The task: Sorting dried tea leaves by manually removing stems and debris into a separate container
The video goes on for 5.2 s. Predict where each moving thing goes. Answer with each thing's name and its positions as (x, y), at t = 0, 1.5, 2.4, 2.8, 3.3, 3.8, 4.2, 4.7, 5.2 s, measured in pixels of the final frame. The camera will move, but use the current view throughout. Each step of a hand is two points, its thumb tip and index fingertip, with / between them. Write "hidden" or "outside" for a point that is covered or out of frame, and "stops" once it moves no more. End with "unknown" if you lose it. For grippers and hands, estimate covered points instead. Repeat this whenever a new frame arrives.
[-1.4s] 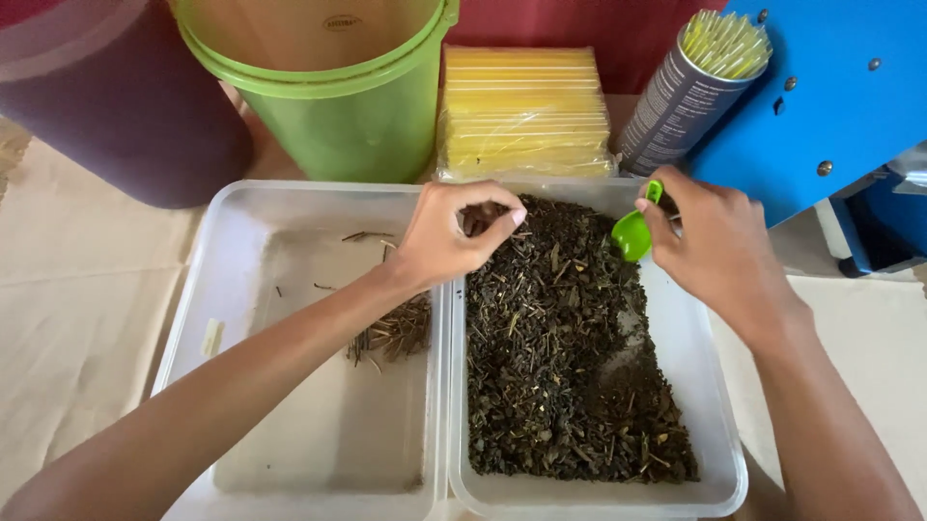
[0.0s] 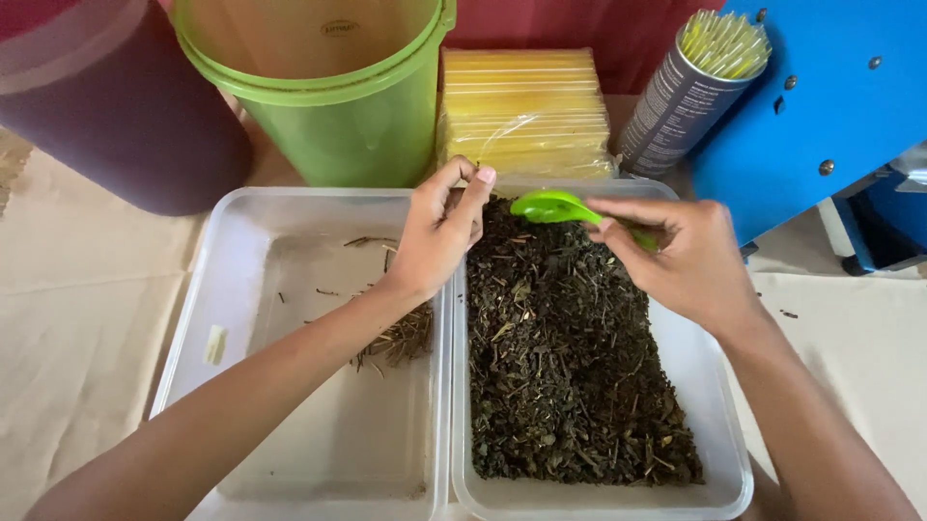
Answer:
green plastic spoon: (571, 211) (588, 267) (558, 443) (549, 377) (588, 280) (599, 464) (527, 394) (536, 349) (616, 253)
small bunch of tea stems: (472, 177) (489, 206) stops
left hand: (486, 174)/(490, 203) (508, 193)/(495, 219) (512, 197)/(499, 223) (512, 198)/(499, 223) (511, 199)/(504, 222) (513, 201)/(505, 222) (513, 197)/(502, 223) (515, 194)/(500, 224) (508, 199)/(506, 218)
right hand: (607, 229)/(586, 210) (602, 280)/(571, 268) (570, 451)/(585, 436) (561, 394)/(566, 385) (601, 296)/(595, 292) (608, 472)/(604, 468) (535, 402)/(532, 405) (550, 359)/(536, 355) (620, 275)/(624, 231)

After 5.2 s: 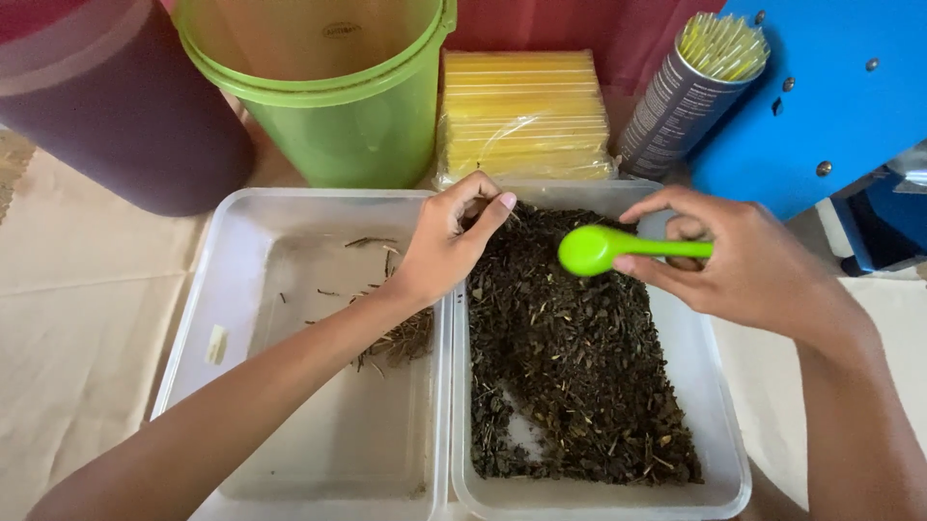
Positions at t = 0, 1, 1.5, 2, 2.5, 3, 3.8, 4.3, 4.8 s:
green plastic spoon: (617, 249) (648, 230) (621, 214) stops
small bunch of tea stems: (488, 208) (488, 209) (493, 210) (497, 212) (537, 234) (550, 250) (395, 296) hidden hidden
left hand: (510, 196)/(507, 215) (512, 197)/(509, 212) (518, 205)/(521, 201) (520, 210)/(527, 205) (536, 233)/(545, 224) (541, 243)/(550, 236) (392, 301)/(402, 295) (497, 255)/(499, 251) (536, 224)/(488, 256)
right hand: (621, 271)/(624, 228) (642, 200)/(662, 203) (643, 201)/(666, 140) (601, 228)/(612, 195) (556, 267)/(545, 235) (553, 262)/(552, 260) (410, 307)/(416, 301) (506, 269)/(510, 255) (551, 293)/(575, 303)

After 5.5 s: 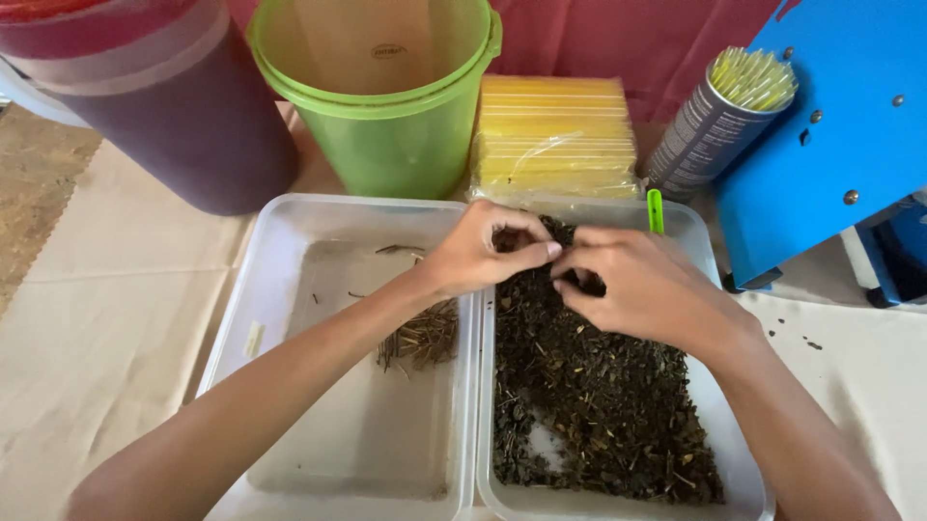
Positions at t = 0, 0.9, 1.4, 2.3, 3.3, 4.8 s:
pinch of tea stems: (550, 249) (552, 223) (552, 221) (548, 221) (527, 206) (565, 238)
left hand: (561, 241)/(568, 246) (547, 220)/(562, 215) (546, 218)/(560, 216) (546, 222)/(558, 221) (528, 208)/(536, 212) (560, 240)/(569, 232)
right hand: (558, 287)/(555, 274) (569, 308)/(560, 233) (579, 230)/(578, 232) (579, 254)/(581, 261) (547, 297)/(539, 286) (572, 235)/(568, 237)

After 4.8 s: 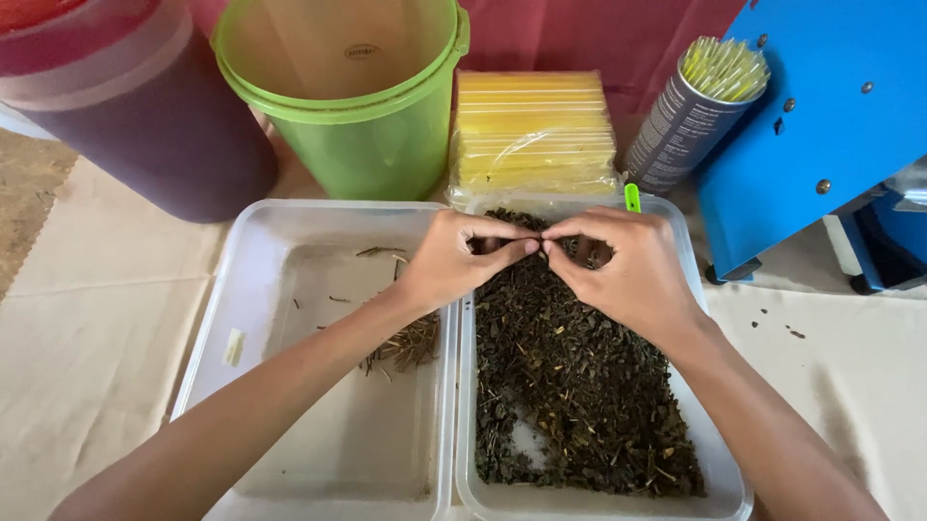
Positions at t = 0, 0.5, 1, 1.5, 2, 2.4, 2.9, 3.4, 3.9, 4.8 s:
green plastic spoon: (633, 201) (633, 201) (633, 201) (633, 201) (633, 201) (633, 201) (633, 201) (633, 201) (633, 201) (636, 260)
pinch of tea stems: (540, 240) (542, 237) (537, 242) (538, 240) (536, 238) (531, 236) (427, 283) (423, 295) hidden hidden
left hand: (535, 242)/(545, 234) (534, 242)/(542, 235) (534, 240)/(547, 232) (535, 239)/(546, 230) (534, 240)/(542, 228) (527, 239)/(537, 223) (429, 283)/(436, 282) (425, 305)/(424, 294) (557, 307)/(563, 294) (579, 307)/(584, 298)
right hand: (547, 238)/(542, 239) (553, 234)/(548, 234) (556, 237)/(559, 240) (547, 242)/(542, 235) (550, 238)/(540, 234) (547, 241)/(533, 224) (446, 289)/(436, 287) (436, 296)/(431, 295) (594, 228)/(624, 238) (615, 244)/(626, 241)

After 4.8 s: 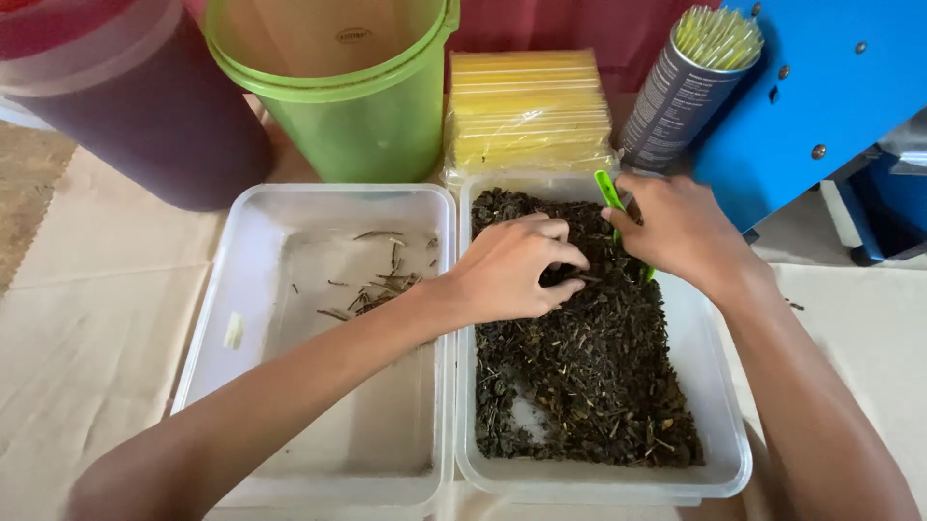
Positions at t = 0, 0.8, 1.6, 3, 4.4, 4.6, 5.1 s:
green plastic spoon: (621, 214) (607, 224) (612, 221) (628, 184) (610, 274) (609, 326) (574, 274)
thin brown tea stem: (587, 278) (567, 228) (572, 214) (567, 210) (538, 204) stops
left hand: (573, 281)/(578, 272) (560, 232)/(568, 220) (565, 217)/(575, 214) (558, 209)/(562, 203) (541, 209)/(547, 204) (548, 204)/(548, 205) (540, 199)/(550, 199)
right hand: (608, 219)/(620, 216) (582, 236)/(571, 232) (587, 221)/(571, 222) (634, 185)/(625, 175) (596, 232)/(591, 231) (581, 304)/(595, 306) (565, 250)/(569, 254)

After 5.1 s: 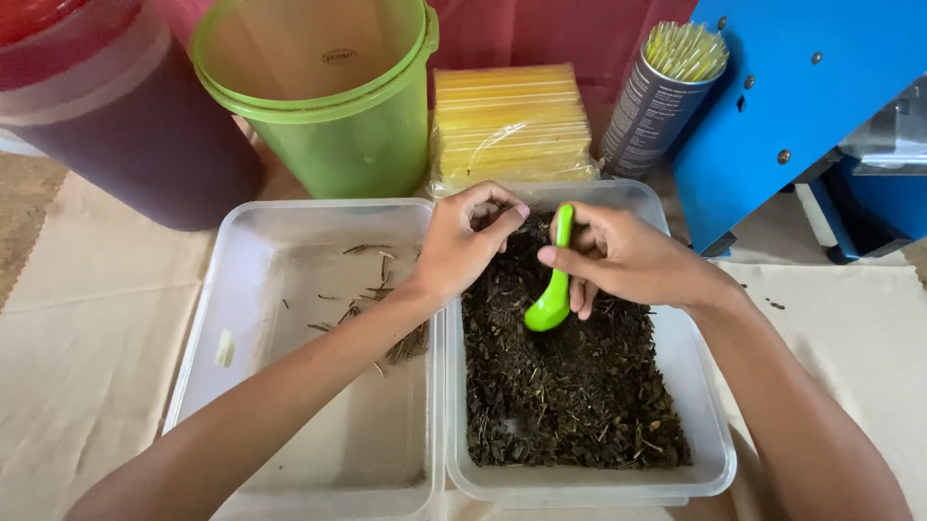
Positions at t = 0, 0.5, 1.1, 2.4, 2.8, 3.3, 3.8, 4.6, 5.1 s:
green plastic spoon: (555, 281) (619, 209) (623, 235) (572, 242) (626, 250) (631, 199) stops
thin brown tea stem: (523, 211) (531, 214) (537, 216) (517, 214) (524, 220) (507, 203) stops
left hand: (521, 209)/(530, 209) (533, 217)/(529, 219) (534, 225)/(532, 224) (511, 212)/(518, 213) (519, 227)/(521, 224) (509, 203)/(510, 199) (503, 201)/(506, 197) stops
right hand: (546, 258)/(551, 261) (603, 185)/(629, 186) (607, 231)/(608, 238) (586, 205)/(586, 188) (629, 214)/(608, 162) (591, 223)/(585, 189) (524, 272)/(510, 254) (534, 243)/(518, 228) (536, 254)/(534, 251)

